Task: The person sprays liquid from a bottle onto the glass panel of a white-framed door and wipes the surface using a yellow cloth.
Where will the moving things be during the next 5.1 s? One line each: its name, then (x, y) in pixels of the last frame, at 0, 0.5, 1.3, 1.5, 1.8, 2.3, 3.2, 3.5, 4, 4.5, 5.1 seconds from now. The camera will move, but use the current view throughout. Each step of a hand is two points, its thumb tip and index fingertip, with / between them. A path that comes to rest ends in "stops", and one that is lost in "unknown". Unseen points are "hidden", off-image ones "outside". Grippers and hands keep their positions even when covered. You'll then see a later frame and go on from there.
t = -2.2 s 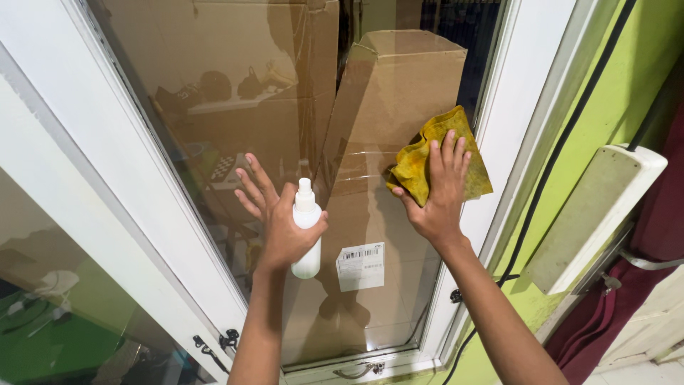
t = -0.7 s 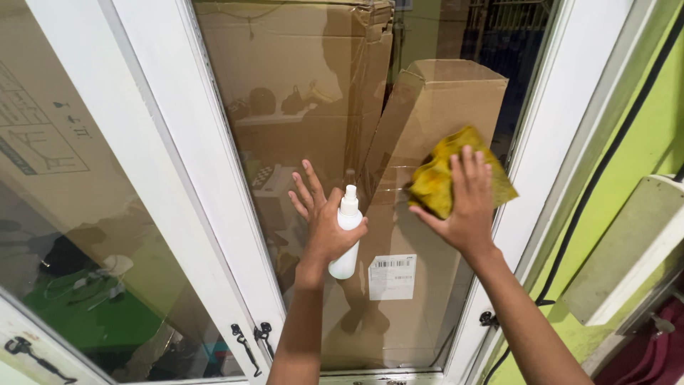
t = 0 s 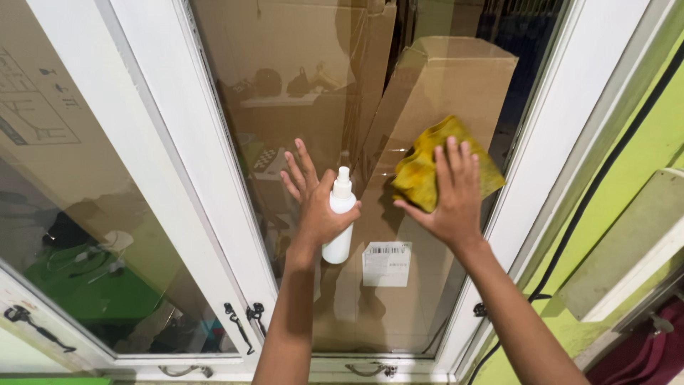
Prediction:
white spray bottle: (340, 218) (339, 218) (339, 219) (339, 213) (361, 212) (366, 228) (376, 238) (387, 210) (346, 190) (342, 198) (337, 195)
yellow cloth: (446, 166) (419, 173) (461, 118) (449, 138) (440, 163) (443, 158) (443, 154) (450, 146) (479, 140) (476, 156) (489, 123)
left hand: (357, 207)/(339, 191) (359, 207)/(340, 188) (360, 208)/(341, 192) (358, 200)/(341, 184) (392, 190)/(366, 179) (404, 226)/(412, 175) (408, 224)/(404, 166) (403, 197)/(392, 173) (368, 162)/(356, 159) (354, 165)/(341, 164) (352, 166)/(337, 161)
right hand: (395, 205)/(437, 148) (381, 209)/(404, 157) (413, 156)/(449, 97) (406, 181)/(433, 121) (407, 202)/(424, 145) (418, 204)/(439, 142) (409, 200)/(430, 141) (416, 194)/(437, 133) (434, 174)/(477, 116) (431, 191)/(473, 136) (441, 161)/(495, 100)

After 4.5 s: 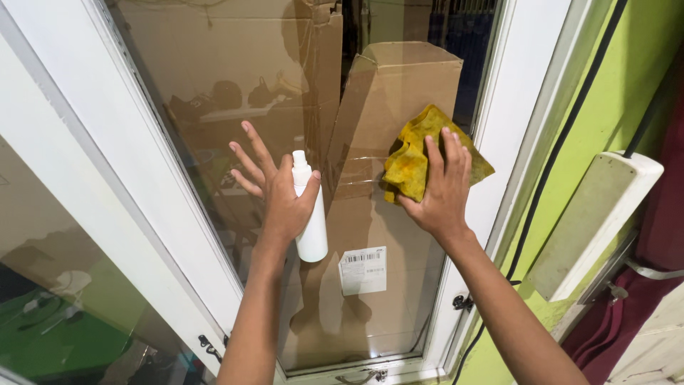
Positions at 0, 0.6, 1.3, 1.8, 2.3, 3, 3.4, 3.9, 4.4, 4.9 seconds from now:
yellow cloth: (435, 156) (443, 124) (442, 150) (448, 120) (439, 168) (440, 128) (434, 172) (459, 92) (447, 161) (448, 179)
left hand: (317, 175)/(304, 175) (315, 176)/(300, 172) (325, 177)/(316, 179) stops
right hand: (397, 194)/(430, 137) (403, 164)/(445, 102) (405, 186)/(440, 128) (404, 158)/(446, 97) (403, 202)/(437, 150) (400, 162)/(445, 102) (403, 199)/(435, 152) (425, 132)/(482, 69) (412, 195)/(463, 140) (413, 213)/(456, 159)

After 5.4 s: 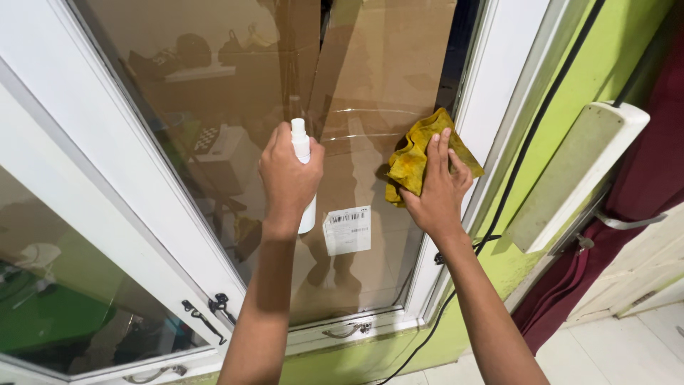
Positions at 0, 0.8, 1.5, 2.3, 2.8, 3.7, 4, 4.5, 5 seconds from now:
white spray bottle: (302, 178) (354, 254) (350, 268) (339, 272) (340, 281) (331, 293) (334, 302) (328, 318) (319, 331)
yellow cloth: (431, 157) (414, 189) (405, 222) (405, 250) (402, 257) (387, 308) (384, 302) (386, 299) (388, 325)
left hand: (314, 138)/(299, 140) (353, 225)/(350, 225) (350, 250)/(337, 243) (341, 256)/(336, 249) (344, 262)/(339, 256) (336, 277)/(331, 273) (337, 287)/(333, 282) (332, 304)/(328, 299) (320, 316)/(317, 312)
right hand: (400, 192)/(436, 135) (387, 217)/(421, 172) (391, 241)/(416, 198) (394, 263)/(412, 223) (390, 274)/(409, 237) (396, 309)/(400, 284) (394, 304)/(401, 278) (383, 309)/(399, 277) (383, 322)/(399, 297)

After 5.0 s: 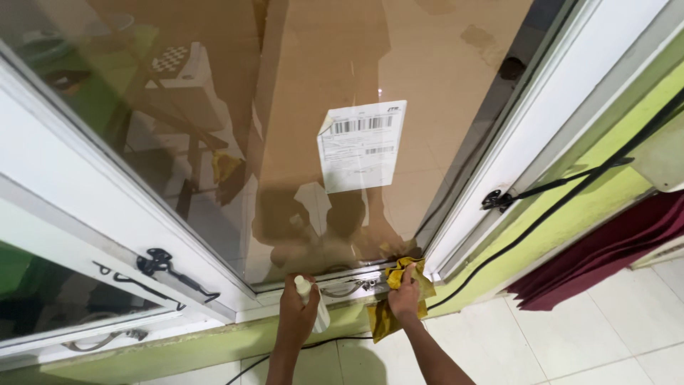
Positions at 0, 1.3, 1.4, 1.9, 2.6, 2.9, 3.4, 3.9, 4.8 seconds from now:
white spray bottle: (313, 305) (286, 302) (284, 300) (264, 309) (226, 321) (222, 322) (207, 319) (193, 310) (168, 286)
yellow cloth: (400, 293) (387, 287) (403, 274) (396, 282) (300, 310) (281, 320) (271, 315) (258, 311) (231, 269)
left hand: (315, 286)/(310, 280) (291, 285)/(286, 280) (288, 285)/(284, 279) (263, 291)/(263, 287) (227, 303)/(230, 300) (226, 305)/(227, 301) (213, 299)/(215, 295) (199, 288)/(202, 286) (177, 261)/(185, 261)
right hand: (393, 289)/(415, 260) (379, 306)/(378, 263) (397, 302)/(392, 262) (383, 291)/(394, 257) (291, 308)/(298, 286) (286, 310)/(283, 288) (277, 301)/(270, 283) (263, 294)/(256, 276) (247, 232)/(258, 229)

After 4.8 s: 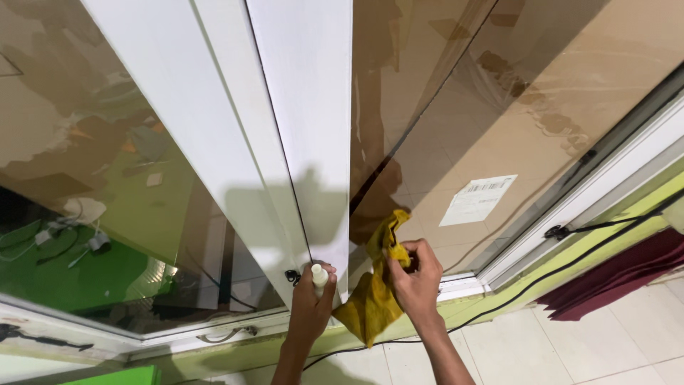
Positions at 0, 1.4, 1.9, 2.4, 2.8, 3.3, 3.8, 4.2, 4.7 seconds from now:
white spray bottle: (325, 292) (325, 274) (325, 273) (326, 273) (326, 272) (327, 280) (332, 305) (333, 311) (347, 305)
yellow cloth: (376, 282) (376, 230) (369, 256) (376, 235) (368, 261) (372, 255) (361, 284) (375, 293) (402, 294)
left hand: (332, 274)/(332, 273) (334, 265)/(324, 250) (335, 266)/(325, 248) (337, 267)/(326, 249) (336, 266)/(326, 250) (336, 272)/(324, 257) (338, 297)/(326, 285) (338, 304)/(328, 293) (352, 297)/(342, 288)
right hand: (386, 255)/(395, 254) (360, 226)/(358, 206) (357, 250)/(356, 234) (360, 231)/(360, 216) (357, 252)/(358, 238) (359, 247)/(361, 233) (349, 282)/(349, 272) (362, 300)/(352, 293) (391, 299)/(381, 287)

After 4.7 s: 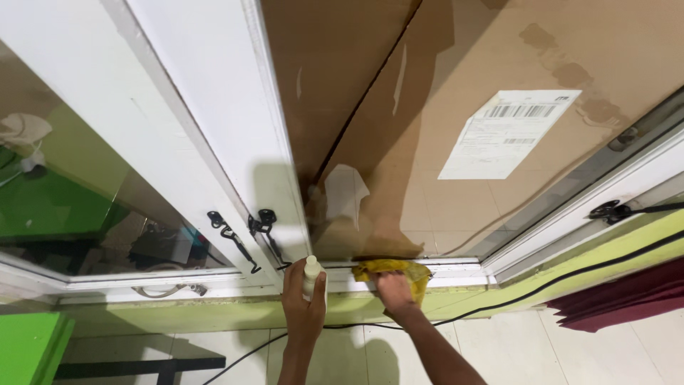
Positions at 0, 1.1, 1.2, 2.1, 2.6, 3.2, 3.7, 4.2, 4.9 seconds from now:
white spray bottle: (314, 283) (377, 282) (383, 281) (465, 303) (470, 281) (511, 285) (530, 287) (529, 274) (460, 255)
yellow cloth: (393, 278) (487, 266) (502, 263) (586, 250) (531, 232) (543, 242) (565, 230) (546, 221) (608, 158)
left hand: (322, 274)/(312, 261) (379, 259)/(368, 240) (387, 257)/(374, 238) (510, 256)/(483, 257) (472, 239)/(459, 238) (507, 247)/(495, 228) (545, 249)/(524, 211) (551, 235)/(528, 207) (471, 224)/(439, 194)
right hand: (380, 282)/(370, 268) (500, 253)/(517, 245) (518, 253)/(533, 245) (608, 251)/(670, 215) (567, 238)/(568, 226) (591, 250)/(547, 228) (570, 261)/(549, 223) (529, 265)/(532, 229) (562, 199)/(574, 166)

